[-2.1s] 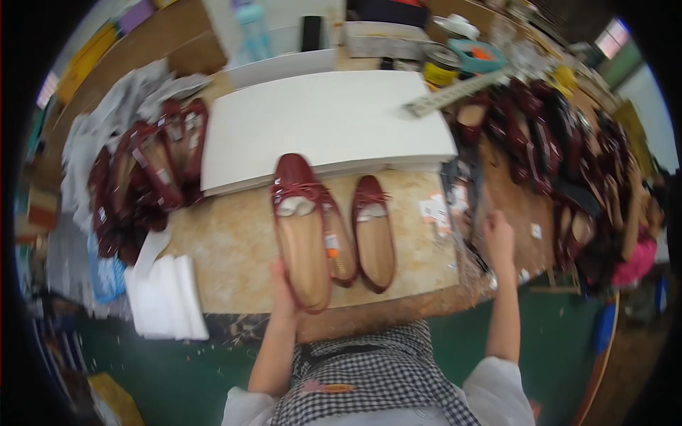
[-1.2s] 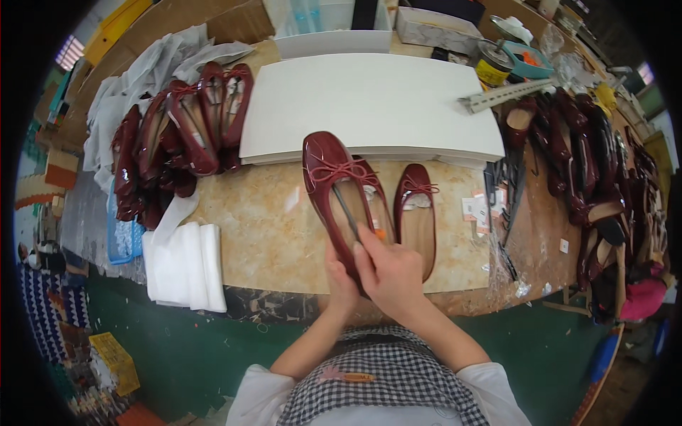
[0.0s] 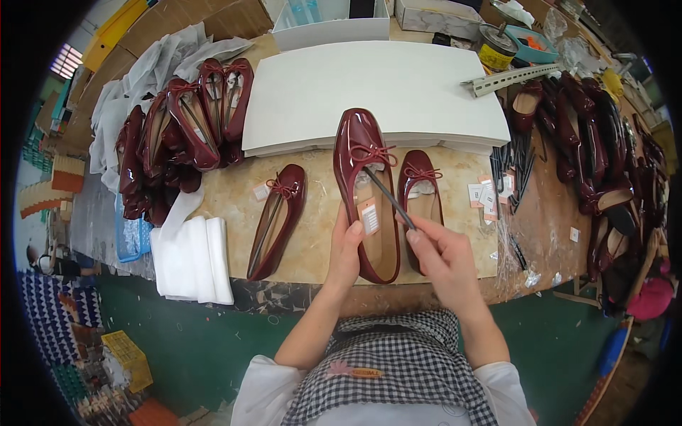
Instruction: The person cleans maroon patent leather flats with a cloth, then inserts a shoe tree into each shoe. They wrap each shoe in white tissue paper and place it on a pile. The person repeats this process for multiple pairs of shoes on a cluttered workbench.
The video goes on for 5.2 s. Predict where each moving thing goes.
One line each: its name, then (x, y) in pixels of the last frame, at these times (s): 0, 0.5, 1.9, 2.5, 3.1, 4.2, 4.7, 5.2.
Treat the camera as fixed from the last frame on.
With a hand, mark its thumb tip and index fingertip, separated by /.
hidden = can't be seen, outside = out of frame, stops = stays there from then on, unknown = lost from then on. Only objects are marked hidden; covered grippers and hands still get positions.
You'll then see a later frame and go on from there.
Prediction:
maroon patent flat: (368, 195) (366, 218) (313, 224) (313, 224) (313, 224) hidden hidden hidden
maroon patent flat: (420, 202) (420, 202) (369, 197) (380, 205) (375, 249) hidden hidden hidden
maroon patent flat: hidden hidden hidden hidden hidden hidden (478, 165) (356, 230)
maroon patent flat: hidden hidden hidden hidden hidden hidden (523, 170) (373, 212)
black shoe tree stick: (389, 197) (365, 227) (306, 236) (306, 236) (306, 236) hidden hidden hidden
left hand: (360, 220)/(360, 191) (346, 229)/(371, 228) (356, 210)/(360, 193) (364, 223)/(366, 196) (368, 258)/(354, 228) (186, 88)/(186, 73) (478, 221)/(463, 187) (344, 240)/(338, 203)
right hand: (410, 240)/(404, 222) (410, 239)/(408, 216) (438, 275)/(438, 249) (416, 250)/(414, 228) (434, 260)/(430, 237) (593, 165)/(604, 165) (491, 241)/(497, 232) (525, 126)/(533, 123)

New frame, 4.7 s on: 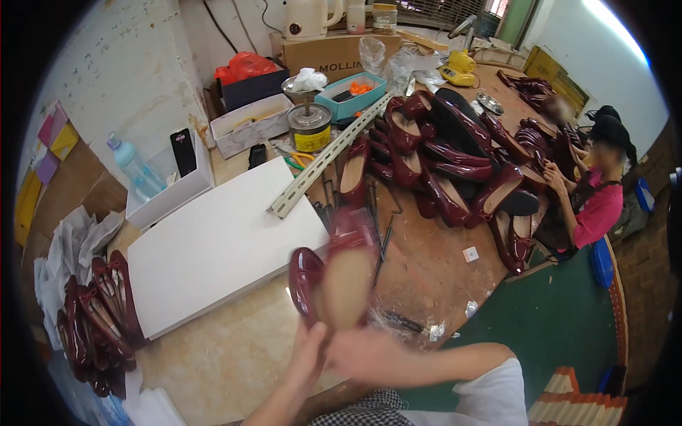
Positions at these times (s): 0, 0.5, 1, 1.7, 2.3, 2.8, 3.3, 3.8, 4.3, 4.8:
maroon patent flat: (307, 285) (245, 374) (228, 380) (221, 382) stops
maroon patent flat: (350, 268) (231, 373) (231, 373) (231, 373) (231, 373) (231, 373) (231, 373) (231, 373) (231, 373) (243, 360)
maroon patent flat: (354, 170) (360, 180) (281, 348) (247, 343) (247, 343) (277, 346) (272, 341) stops
white stuffing paper: hidden hidden hidden (269, 372) (297, 346) (278, 327) (263, 326) stops
white stuffing paper: hidden hidden hidden hidden hidden hidden (214, 248) (289, 348) (260, 359) (259, 345)
left hand: (328, 334)/(311, 303) (246, 381)/(226, 356) (222, 390)/(212, 378) (296, 388)/(292, 375) (315, 374)/(313, 369) (338, 389)/(326, 387) (214, 265)/(202, 243) (290, 374)/(286, 366) (237, 368)/(226, 342) (310, 396)/(299, 395)
right hand: (343, 351)/(344, 341) (351, 205)/(360, 196) (322, 394)/(324, 388) (327, 353)/(316, 339) (312, 349)/(303, 327) (286, 321)/(279, 294) (311, 344)/(304, 314) (320, 340)/(316, 319) (270, 374)/(255, 347) (260, 351)/(249, 329)

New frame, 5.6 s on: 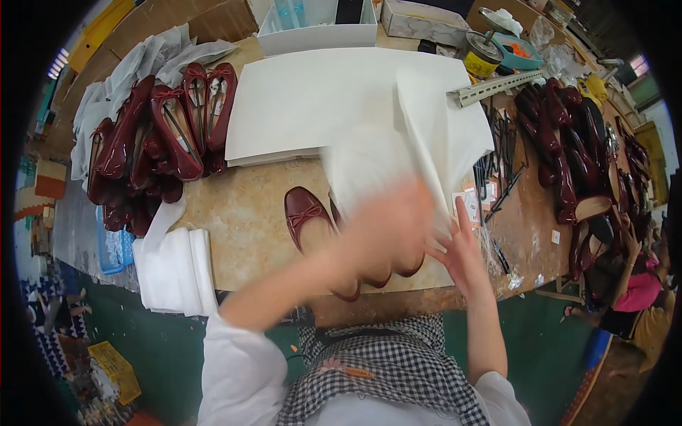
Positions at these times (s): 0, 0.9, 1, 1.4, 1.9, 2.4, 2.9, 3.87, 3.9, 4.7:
maroon patent flat: (313, 229) (309, 232) (305, 234) (316, 238) (345, 246) (345, 246) (345, 246) (345, 215) (347, 215) (342, 228)
black shoe tree stick: hidden hidden hidden hidden hidden hidden (497, 184) (365, 233) (361, 232) (355, 216)
white stuffing paper: (400, 160) (309, 218) (308, 221) (311, 227) (311, 227) (311, 227) (311, 227) (332, 189) (335, 189) (344, 206)
left hand: (410, 233)/(405, 219) (364, 293)/(356, 290) (359, 292)/(352, 290) (342, 289)/(336, 285) (347, 286)/(348, 242) (319, 274)/(367, 244) (288, 261)/(281, 243) (303, 228)/(332, 217) (305, 229)/(332, 218) (313, 257)/(336, 235)
right hand: (444, 229)/(443, 204) (310, 233)/(309, 227) (303, 241)/(304, 228) (345, 213)/(344, 186) (435, 237)/(416, 223) (374, 298)/(352, 277) (489, 192)/(493, 205) (413, 266)/(417, 241) (405, 270)/(409, 244) (361, 258)/(362, 233)

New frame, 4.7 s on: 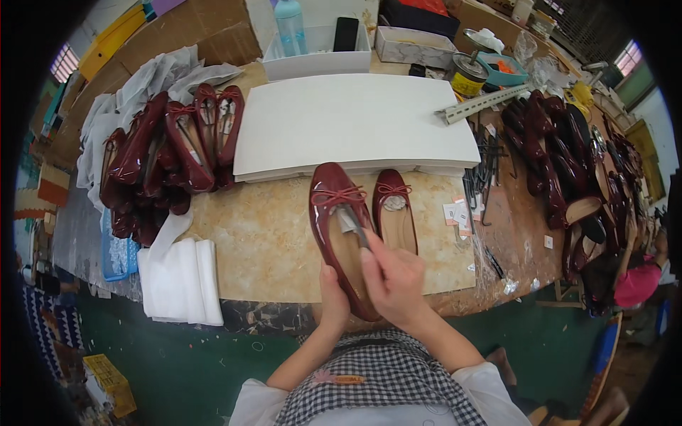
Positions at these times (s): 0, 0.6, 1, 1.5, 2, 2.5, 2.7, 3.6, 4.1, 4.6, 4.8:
maroon patent flat: (344, 236) (267, 245) stops
maroon patent flat: (356, 232) (354, 233) (349, 236) (332, 234) (343, 225) (342, 235) (350, 241) (307, 249) stops
maroon patent flat: (395, 216) (395, 216) (395, 216) (395, 216) (395, 216) (395, 216) (395, 216) (376, 229) (356, 232) (370, 240) (363, 247)
black shoe tree stick: (356, 227) (259, 257) stops
black shoe tree stick: hidden (480, 196) (482, 205) (495, 238) (402, 248) (365, 226) (357, 233) (301, 261) stops
black shoe tree stick: hidden hidden hidden hidden hidden hidden hidden (487, 183) (374, 240) (377, 243) (367, 258)
white stuffing paper: (394, 202) (394, 202) (394, 202) (394, 202) (394, 202) (394, 202) (394, 202) (380, 205) (357, 212) hidden hidden
white stuffing paper: hidden (348, 217) (350, 214) (331, 213) (341, 206) (338, 217) hidden hidden hidden hidden hidden
left hand: (317, 264)/(338, 246) (342, 251)/(325, 226) (325, 245)/(354, 240) (311, 245)/(342, 240) (313, 241)/(332, 226) (328, 262)/(332, 234) (341, 260)/(337, 240) (362, 244)/(380, 237) (337, 255)/(342, 229) (365, 264)/(358, 239) (359, 260)/(358, 241)
right hand: (362, 258)/(363, 236) (476, 208)/(480, 209) (506, 221)/(509, 211) (501, 243)/(494, 232) (414, 271)/(411, 248) (375, 252)/(375, 232) (363, 266)/(364, 249) (484, 220)/(490, 207) (395, 275)/(386, 257) (385, 266)/(385, 247) (462, 235)/(463, 220)

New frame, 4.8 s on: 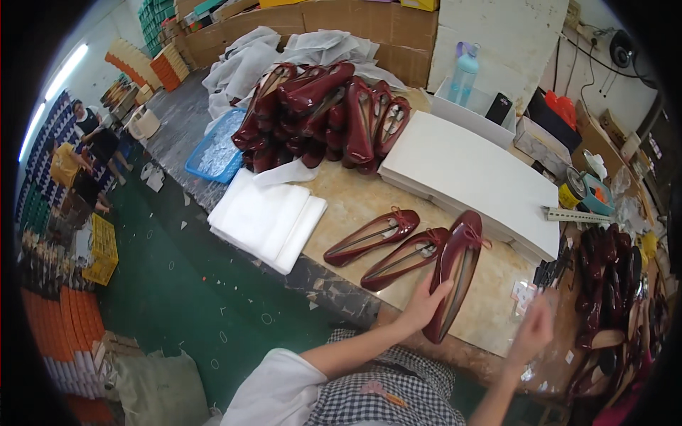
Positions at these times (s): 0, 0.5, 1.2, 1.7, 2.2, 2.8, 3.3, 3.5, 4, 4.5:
maroon patent flat: hidden hidden (274, 102) (274, 102) (274, 102) (213, 128) (259, 35) hidden hidden hidden
maroon patent flat: (453, 276) (474, 299) (466, 276) stops
black shoe tree stick: (453, 285) (481, 303) hidden hidden hidden hidden hidden hidden hidden hidden
white tissue shoe bag: (283, 174) (283, 174) (334, 174) (301, 208) (176, 164) (206, 158) (276, 45) (298, 32) hidden hidden
bunch of white tissue bags: (266, 219) (266, 219) (266, 219) (266, 219) (266, 219) (266, 219) (266, 219) (278, 223) (274, 239) (269, 236)
left hand: (449, 282)/(451, 270) (376, 218)/(372, 200) (333, 166)/(339, 175) (275, 182)/(277, 189) (149, 137)/(144, 144) (193, 112)/(198, 117) (201, 139)/(207, 131) (254, 210)/(261, 208) (309, 241)/(300, 228) (309, 244)/(292, 241)
right hand: (527, 301)/(532, 291) (478, 314)/(491, 287) (442, 230)/(448, 188) (312, 151)/(322, 146) (190, 147)/(197, 143) (220, 137)/(224, 116) (224, 103)/(233, 99) (311, 220)/(316, 216) (309, 269)/(318, 262) (296, 267)/(304, 255)

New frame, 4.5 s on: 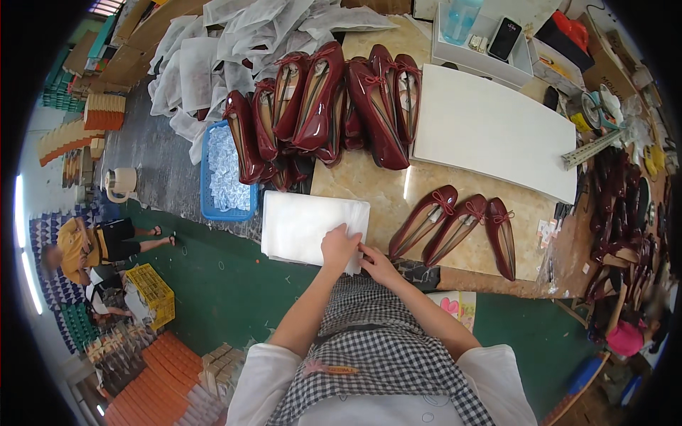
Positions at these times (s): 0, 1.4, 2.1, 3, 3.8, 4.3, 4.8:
bunch of white tissue bags: (314, 229) (235, 212) (175, 219) (194, 173) (206, 187) (187, 216) (207, 199)
maroon patent flat: (244, 136) (244, 136) (244, 136) (244, 100) hidden hidden hidden
maroon patent flat: hidden hidden hidden hidden (219, 140) (219, 140) (183, 223)
left hand: (361, 235)/(345, 236) (205, 204)/(200, 211) (146, 216)/(155, 222) (179, 197)/(177, 209) (195, 192)/(193, 200) (157, 209)/(163, 215) (189, 200)/(188, 209)
right hand: (360, 259)/(359, 242) (341, 120)/(360, 94) (159, 201)/(161, 191) (213, 166)/(222, 152) (229, 246)/(224, 220) (200, 198)/(202, 188) (211, 236)/(211, 215)

